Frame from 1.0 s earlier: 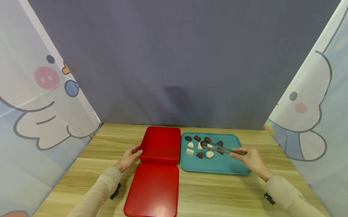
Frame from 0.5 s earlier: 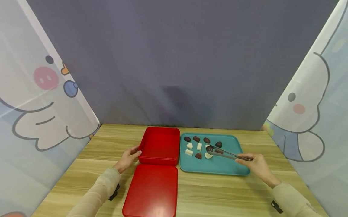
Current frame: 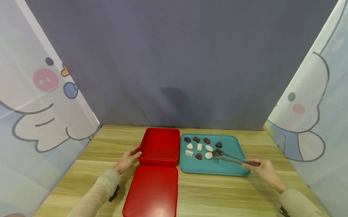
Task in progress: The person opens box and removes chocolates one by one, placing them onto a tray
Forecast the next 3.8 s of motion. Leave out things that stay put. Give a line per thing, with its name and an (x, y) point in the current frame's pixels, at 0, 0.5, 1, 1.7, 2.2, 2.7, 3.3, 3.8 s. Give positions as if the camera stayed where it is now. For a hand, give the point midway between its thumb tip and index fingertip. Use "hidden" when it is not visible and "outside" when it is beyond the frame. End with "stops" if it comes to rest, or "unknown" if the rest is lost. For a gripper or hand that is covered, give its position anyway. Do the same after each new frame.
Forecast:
metal tongs: (237, 159) (240, 163) (238, 164) (238, 165) (240, 165) (246, 163) (257, 151) hidden
dark oval chocolate: (215, 154) (219, 157) (218, 159) stops
right hand: (246, 166) (249, 170) (248, 172) (248, 173) (250, 173) (256, 170) (265, 160) unknown

